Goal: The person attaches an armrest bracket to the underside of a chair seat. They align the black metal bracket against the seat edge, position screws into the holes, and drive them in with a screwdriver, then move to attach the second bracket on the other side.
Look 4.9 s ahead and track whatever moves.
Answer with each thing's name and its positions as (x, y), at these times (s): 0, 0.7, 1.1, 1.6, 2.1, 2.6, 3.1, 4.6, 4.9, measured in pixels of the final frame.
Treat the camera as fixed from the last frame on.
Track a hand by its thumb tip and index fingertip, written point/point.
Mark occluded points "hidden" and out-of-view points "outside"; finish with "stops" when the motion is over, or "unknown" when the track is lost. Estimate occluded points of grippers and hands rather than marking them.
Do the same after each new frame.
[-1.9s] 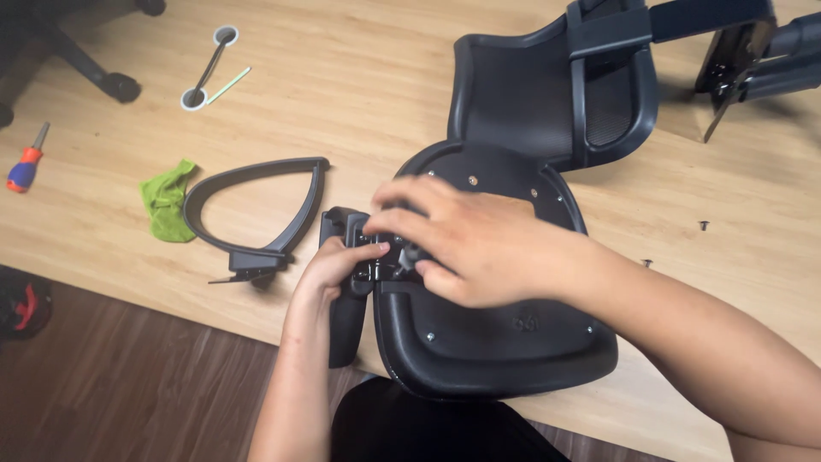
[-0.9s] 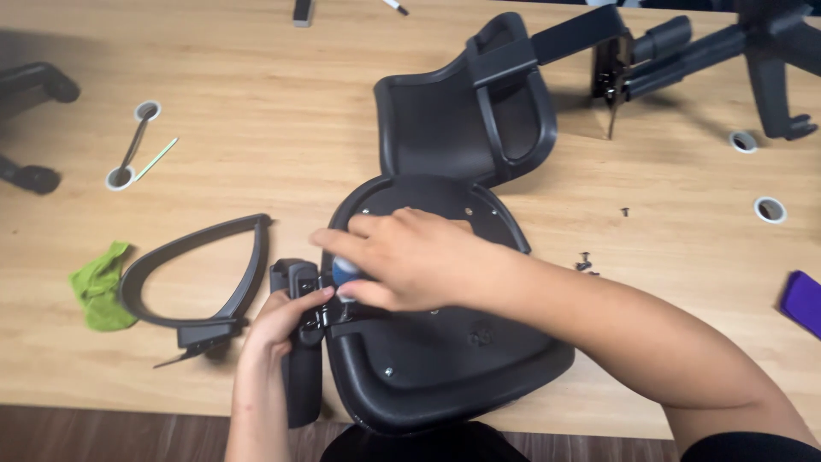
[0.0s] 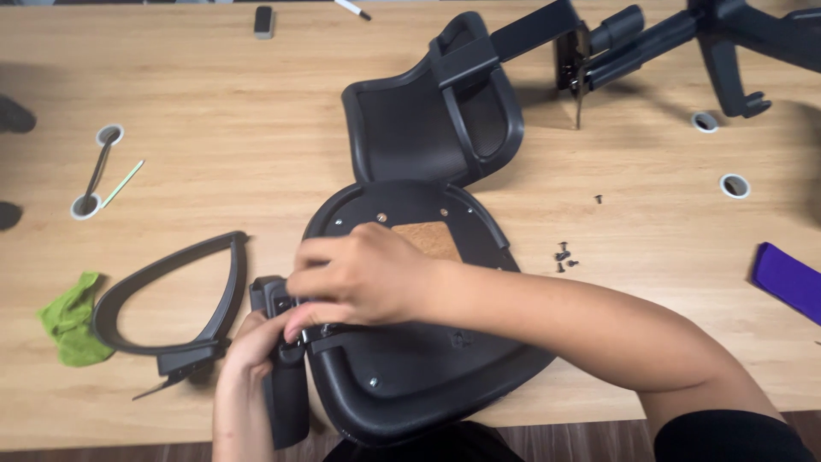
black loop armrest with bracket: (283, 354) (274, 333) stops
blue and white screwdriver: (315, 297) (314, 294) (320, 283) (317, 274) (322, 273) (370, 238) (364, 240) (343, 261) (342, 256)
right hand: (296, 339)/(300, 293) (297, 293)/(308, 250) (317, 300)/(270, 236) (309, 302)/(331, 248) (308, 302)/(327, 260) (366, 244)/(367, 216) (362, 248)/(362, 220) (339, 274)/(329, 249) (343, 270)/(344, 238)

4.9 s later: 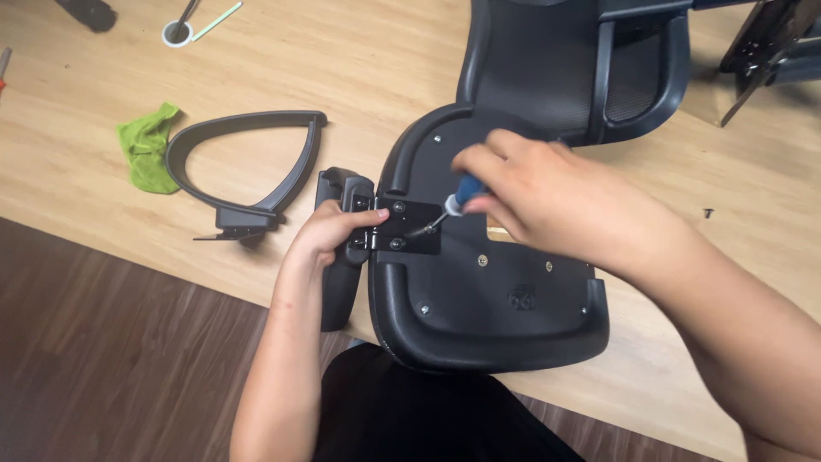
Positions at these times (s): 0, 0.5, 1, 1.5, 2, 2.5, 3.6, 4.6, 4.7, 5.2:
blue and white screwdriver: (464, 194) (471, 191) (465, 192) (473, 200) (465, 199) (470, 176) (477, 181) (468, 196) (468, 192) (467, 180)
right hand: (464, 210)/(471, 174) (461, 204)/(477, 152) (453, 207)/(472, 173) (465, 217)/(468, 178) (451, 202)/(479, 178) (455, 194)/(481, 146) (465, 184)/(505, 154) (451, 214)/(466, 181) (457, 204)/(496, 177) (462, 195)/(471, 160)

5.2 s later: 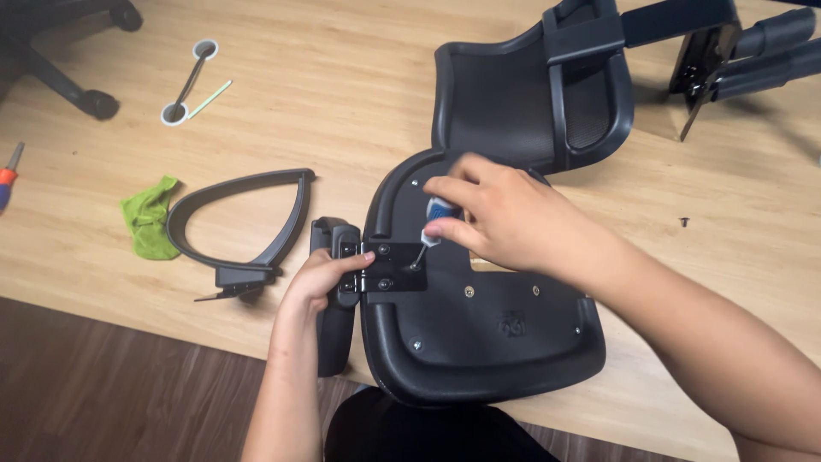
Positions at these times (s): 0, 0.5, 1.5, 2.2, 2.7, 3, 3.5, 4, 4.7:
black chair seat: (481, 281) (481, 281) (481, 281) (451, 263) (444, 246) (432, 234) (453, 239) stops
black loop armrest with bracket: (337, 286) (336, 285) (328, 283) (321, 260) (323, 223) (314, 205) (323, 206) stops
black loop armrest with bracket: (240, 234) (240, 234) (240, 234) (240, 234) (240, 234) (240, 234) (217, 262) (215, 305) (262, 361)
blue and white screwdriver: (437, 218) (432, 237) (415, 245) (407, 232) (384, 215) (374, 196) (366, 222) (353, 248) (447, 280)
left hand: (371, 257)/(370, 259) (371, 257)/(369, 258) (367, 255)/(364, 258) (358, 238)/(351, 237) (350, 195)/(348, 198) (332, 173)/(317, 167) (267, 272)/(264, 263) (285, 323)/(272, 308) (364, 226)/(290, 213)
right hand: (434, 232)/(440, 201) (439, 251)/(436, 218) (437, 247)/(443, 226) (440, 247)/(461, 212) (404, 227)/(421, 196) (375, 186)/(399, 161) (368, 194)/(388, 175) (360, 215)/(378, 194) (446, 243)/(476, 244)

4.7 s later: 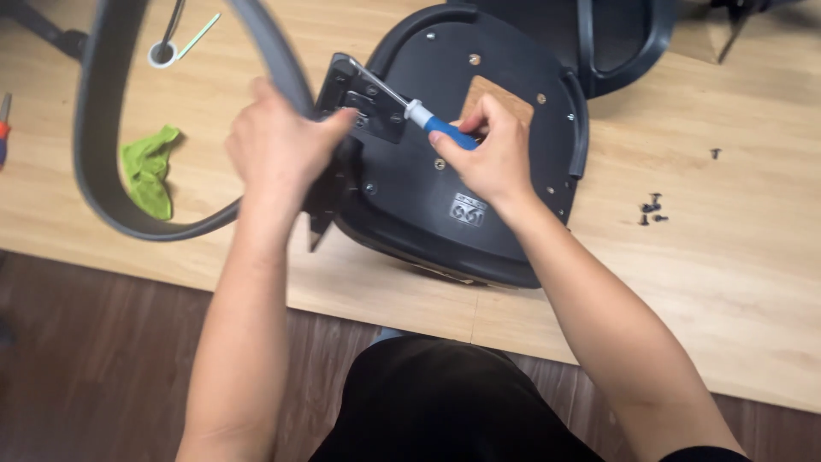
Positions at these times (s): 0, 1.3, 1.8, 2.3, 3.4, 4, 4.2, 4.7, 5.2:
black chair seat: (467, 151) (467, 151) (467, 151) (434, 152) (436, 127) (428, 136) stops
black loop armrest with bracket: (205, 122) (666, 157) (665, 159) (628, 200) (595, 180) stops
blue and white screwdriver: (426, 121) (646, 165) (634, 194) (615, 239) stops
left hand: (350, 117)/(272, 104) (704, 247)/(641, 223) (643, 151)/(660, 119) (539, 275)/(521, 247) (518, 283)/(514, 265) (508, 292)/(502, 277) (506, 297)/(504, 277) (516, 339)/(524, 334) (553, 121)/(565, 94)
right hand: (437, 135)/(469, 134) (624, 219)/(603, 208) (663, 180)/(624, 158) (667, 201)/(630, 190) (599, 182)/(579, 172) (567, 176)/(571, 163) stops

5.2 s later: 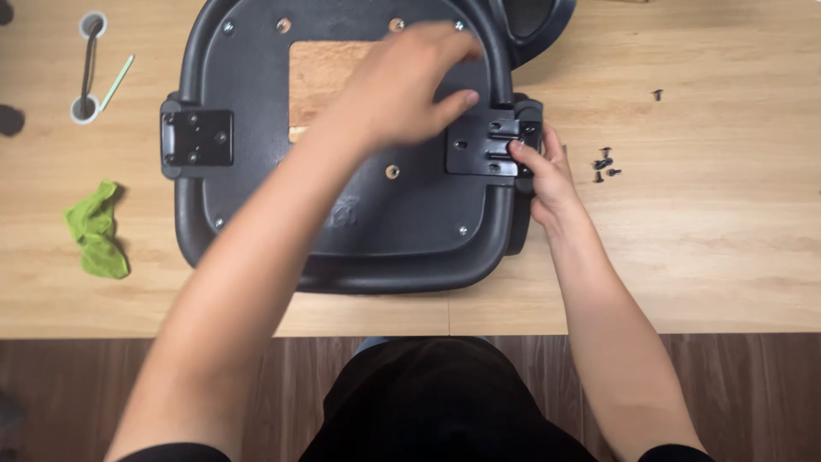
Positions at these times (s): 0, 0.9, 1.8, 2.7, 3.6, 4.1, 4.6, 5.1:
black chair seat: (343, 141) (338, 140) (331, 145) (337, 157) stops
black loop armrest with bracket: (511, 149) (517, 143) (513, 147) (509, 179) (511, 185) (509, 188) (505, 190) (505, 196)
left hand: (469, 88)/(475, 52) (543, 101)/(500, 68) (549, 88)/(503, 69) (506, 149)/(509, 99) (481, 155)/(496, 88) stops
right hand: (513, 143)/(524, 117) (519, 152)/(534, 121) (516, 163)/(545, 124) (513, 194)/(514, 164) (517, 194)/(551, 160) (512, 198)/(546, 166) (512, 197)/(545, 172) (519, 211)/(545, 169)

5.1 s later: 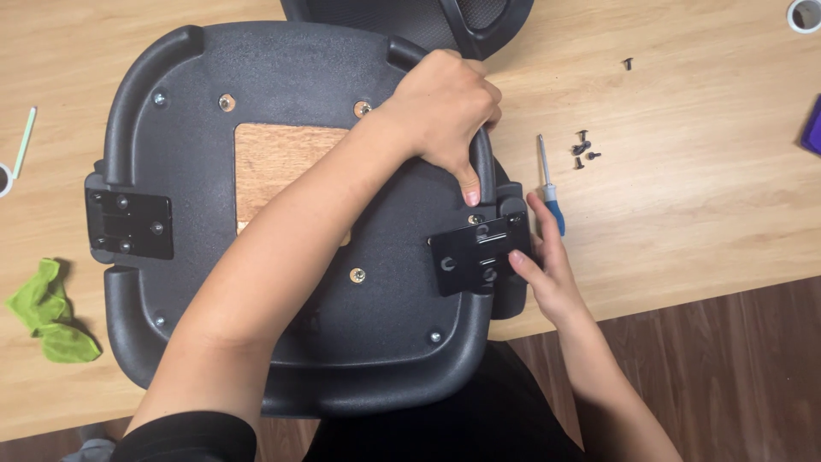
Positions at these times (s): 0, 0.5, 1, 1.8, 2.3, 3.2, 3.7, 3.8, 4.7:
small black screw: (577, 164) (577, 164) (577, 164) (577, 164) (577, 164) (472, 244) (470, 226) (469, 224) hidden
right hand: (511, 251)/(533, 196) (512, 268)/(522, 223) (513, 258)/(523, 216) (570, 174)/(577, 173) (585, 170)/(583, 165) (489, 251)/(491, 244) (486, 228)/(493, 223) (483, 225)/(490, 218) (462, 215)/(484, 225)

